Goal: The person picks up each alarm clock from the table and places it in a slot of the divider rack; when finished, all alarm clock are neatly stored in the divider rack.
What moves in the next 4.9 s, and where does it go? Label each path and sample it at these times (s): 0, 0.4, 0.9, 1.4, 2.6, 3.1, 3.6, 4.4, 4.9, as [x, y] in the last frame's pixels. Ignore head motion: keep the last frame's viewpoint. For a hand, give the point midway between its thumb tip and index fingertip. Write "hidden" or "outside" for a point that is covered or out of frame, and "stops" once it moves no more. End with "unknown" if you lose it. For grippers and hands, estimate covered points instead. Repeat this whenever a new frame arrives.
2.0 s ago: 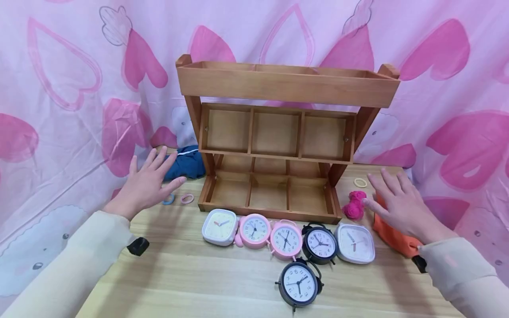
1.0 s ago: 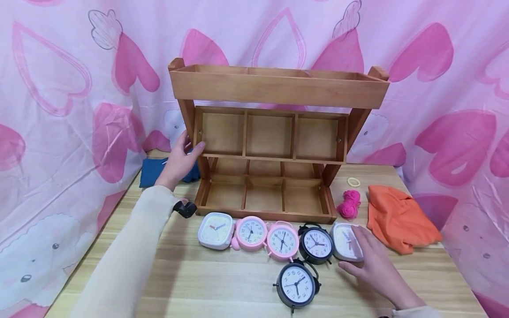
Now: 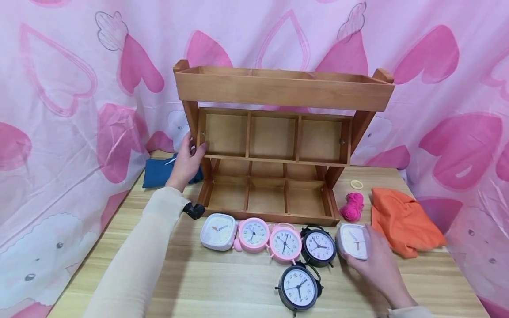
white square alarm clock: [353, 242] [341, 218] [312, 197] [305, 199] stops
small black round alarm clock: [319, 246] [319, 246] [319, 246] [319, 246] [319, 246] [319, 246] [319, 246] [299, 212] [271, 194]
right hand: [357, 242] [344, 218] [314, 196] [306, 199] [329, 209] [323, 241] [320, 247] [301, 214] [272, 193]

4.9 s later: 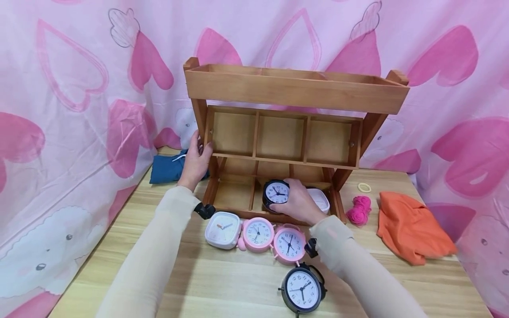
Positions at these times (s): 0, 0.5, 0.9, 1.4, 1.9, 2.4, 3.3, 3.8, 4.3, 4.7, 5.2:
large black twin-bell alarm clock: [302, 290] [302, 290] [302, 290] [302, 290] [302, 290] [301, 290] [290, 274] [261, 217] [235, 193] [229, 190] [228, 192]
right hand: [278, 194] [272, 198] [275, 197] [309, 210] [305, 275] [299, 289] [290, 274] [261, 221] [232, 194] stops

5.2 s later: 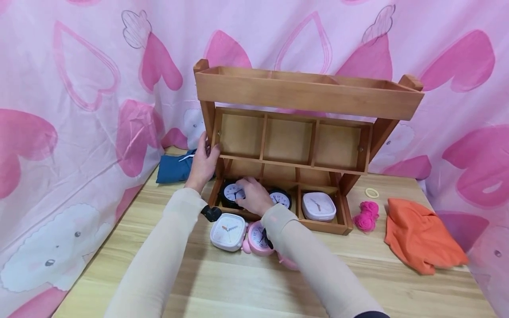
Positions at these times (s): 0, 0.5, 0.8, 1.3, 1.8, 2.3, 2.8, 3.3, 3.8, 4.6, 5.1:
pink twin-bell alarm clock: [288, 261] [288, 261] [288, 261] [288, 261] [294, 247] [306, 238] [336, 187] [347, 154] [341, 147] [337, 149] [337, 149]
right hand: [236, 193] [267, 198] [295, 209] [302, 241] [293, 249] [310, 241] [340, 192] [350, 157] [341, 150] [321, 174] [283, 220]

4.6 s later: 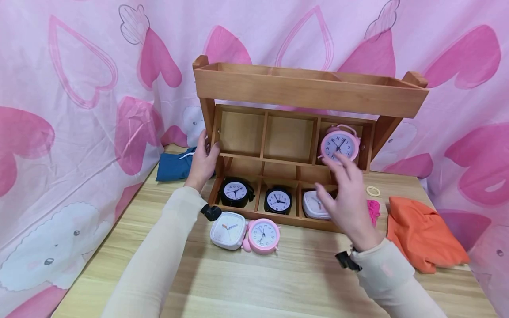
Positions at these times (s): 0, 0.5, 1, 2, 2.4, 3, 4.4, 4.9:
pink twin-bell alarm clock: [263, 235] [263, 235] [262, 235] [277, 226] [283, 192] [288, 138] [294, 144] [294, 144]
right hand: [323, 173] [283, 219] [264, 236] [279, 228] [282, 193] [286, 140] [280, 160] [249, 217]

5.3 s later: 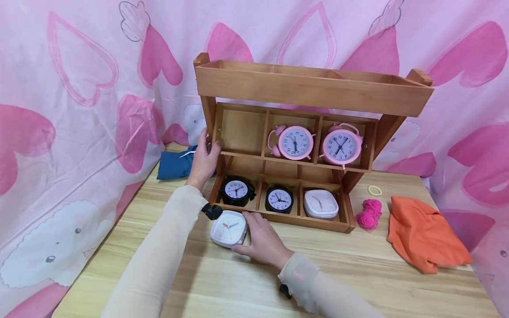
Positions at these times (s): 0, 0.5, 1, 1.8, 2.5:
white square alarm clock: [229, 228] [228, 228] [239, 229] [253, 166] [239, 132]
right hand: [237, 230] [232, 230] [243, 231] [260, 168] [243, 134]

